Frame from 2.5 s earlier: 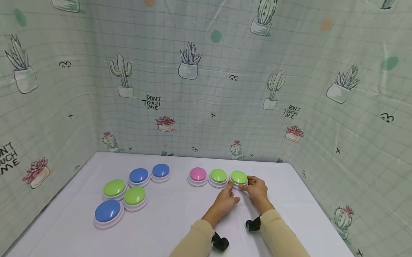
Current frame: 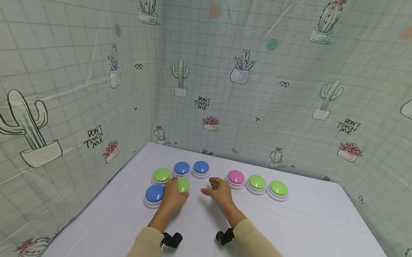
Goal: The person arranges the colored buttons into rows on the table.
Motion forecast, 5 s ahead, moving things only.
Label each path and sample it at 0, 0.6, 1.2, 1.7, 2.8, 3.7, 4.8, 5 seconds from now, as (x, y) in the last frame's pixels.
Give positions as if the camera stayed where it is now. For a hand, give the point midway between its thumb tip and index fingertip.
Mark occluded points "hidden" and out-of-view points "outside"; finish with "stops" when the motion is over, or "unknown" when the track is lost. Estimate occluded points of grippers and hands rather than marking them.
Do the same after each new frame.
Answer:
green button with white base: (183, 187) (190, 194) (196, 196) (205, 197) (249, 196) (273, 195) (300, 200) (303, 198)
left hand: (185, 184) (189, 192) (193, 195) (202, 196) (244, 194) (268, 195) (291, 202) (295, 201)
right hand: (207, 183) (203, 193) (202, 195) (210, 196) (252, 195) (276, 195) (303, 200) (306, 199)

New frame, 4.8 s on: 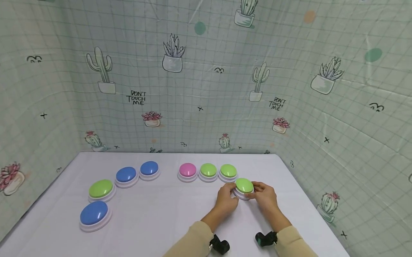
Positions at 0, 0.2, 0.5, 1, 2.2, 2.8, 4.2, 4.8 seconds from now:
green button with white base: (244, 188) (247, 186) (249, 182) (249, 176) (247, 172) (247, 171) (247, 173) (247, 174)
left hand: (237, 191) (241, 189) (245, 188) (247, 184) (248, 181) (247, 181) (244, 185) (232, 189)
right hand: (249, 187) (253, 185) (254, 182) (254, 178) (252, 173) (252, 173) (253, 175) (248, 179)

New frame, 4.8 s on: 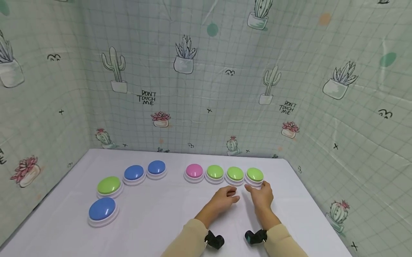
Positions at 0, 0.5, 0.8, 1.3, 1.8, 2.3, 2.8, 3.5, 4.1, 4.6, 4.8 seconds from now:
blue button with white base: (103, 211) (103, 211) (103, 211) (103, 211) (106, 207) (104, 210) (105, 211) (107, 212) (110, 211) (118, 209) (123, 207)
left hand: (239, 191) (208, 192) (177, 190) (135, 189) (113, 193) (105, 204) (105, 210) (107, 210) (109, 210) (117, 207) (123, 206)
right hand: (255, 182) (221, 183) (195, 184) (158, 190) (133, 198) (124, 204) (118, 207) (114, 208) (117, 208) (126, 205) (131, 204)

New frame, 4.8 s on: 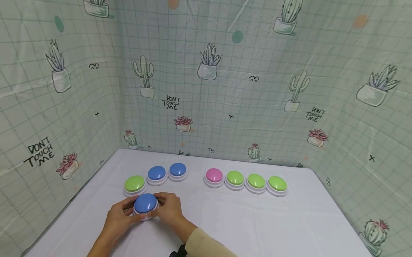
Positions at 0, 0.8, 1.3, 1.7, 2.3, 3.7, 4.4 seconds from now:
blue button with white base: (145, 205) (168, 201) (182, 198) (194, 198) (206, 197) (214, 198) (213, 198)
left hand: (146, 204) (166, 199) (180, 197) (192, 196) (204, 196) (212, 196) (210, 196)
right hand: (154, 203) (175, 199) (189, 197) (201, 197) (211, 197) (220, 198) (220, 198)

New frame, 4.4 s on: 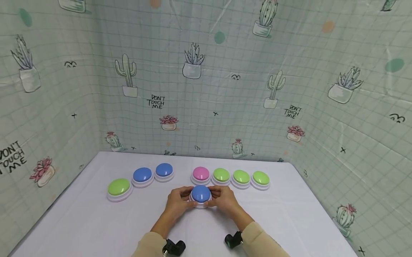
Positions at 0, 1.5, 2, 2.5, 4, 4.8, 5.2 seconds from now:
green button with white base: (119, 188) (119, 188) (119, 188) (121, 187) (148, 194) (161, 192) (162, 192)
left hand: (197, 194) (174, 190) (126, 178) (120, 184) (147, 194) (159, 192) (159, 193)
right hand: (208, 194) (197, 180) (166, 190) (155, 195) (157, 192) (168, 190) (169, 191)

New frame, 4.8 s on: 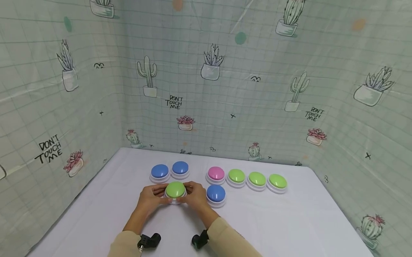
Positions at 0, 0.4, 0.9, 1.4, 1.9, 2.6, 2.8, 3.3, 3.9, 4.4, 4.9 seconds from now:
green button with white base: (175, 191) (175, 192) (176, 196) (177, 200) (182, 209) (207, 221) (214, 223) (232, 221) (241, 207) (240, 201) (241, 198)
left hand: (173, 192) (173, 193) (172, 196) (173, 201) (177, 209) (201, 221) (208, 223) (226, 220) (238, 212) (240, 207) (240, 205)
right hand: (182, 190) (182, 192) (183, 195) (185, 200) (189, 208) (214, 220) (221, 223) (239, 220) (248, 206) (247, 199) (247, 197)

